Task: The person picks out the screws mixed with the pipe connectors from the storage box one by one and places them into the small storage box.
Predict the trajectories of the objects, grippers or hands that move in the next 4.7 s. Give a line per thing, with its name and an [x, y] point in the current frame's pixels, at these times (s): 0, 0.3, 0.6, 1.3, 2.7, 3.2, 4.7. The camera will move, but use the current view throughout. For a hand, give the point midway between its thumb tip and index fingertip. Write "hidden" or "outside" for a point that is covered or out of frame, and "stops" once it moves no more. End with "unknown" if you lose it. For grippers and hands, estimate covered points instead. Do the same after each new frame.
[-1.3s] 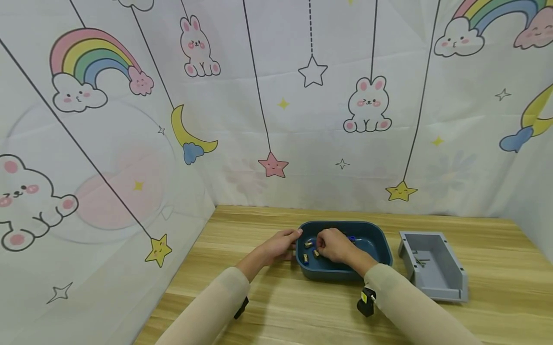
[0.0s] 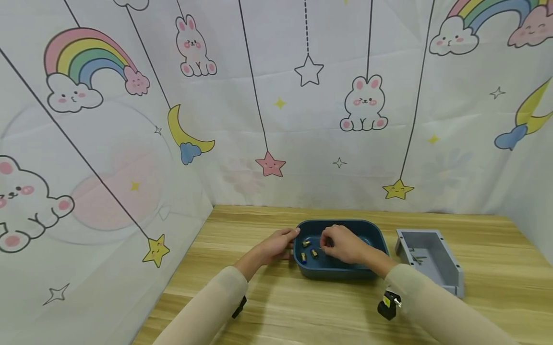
small dark metal screw: [322, 249] [327, 250] [331, 249] [335, 248] [352, 241] [365, 237] [401, 229]
right hand: [317, 247] [322, 247] [327, 246] [331, 246] [348, 241] [360, 237] [394, 228]

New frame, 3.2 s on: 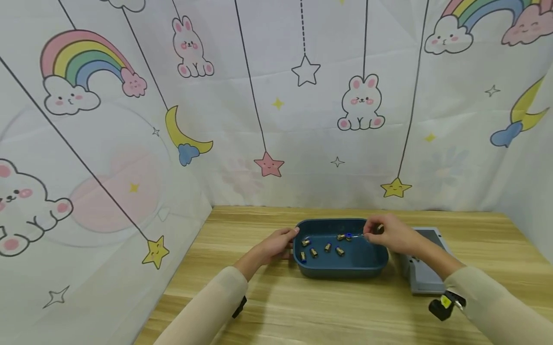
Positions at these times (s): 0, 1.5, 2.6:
small dark metal screw: [364, 236] [399, 227] [409, 227]
right hand: [358, 235] [392, 226] [400, 225]

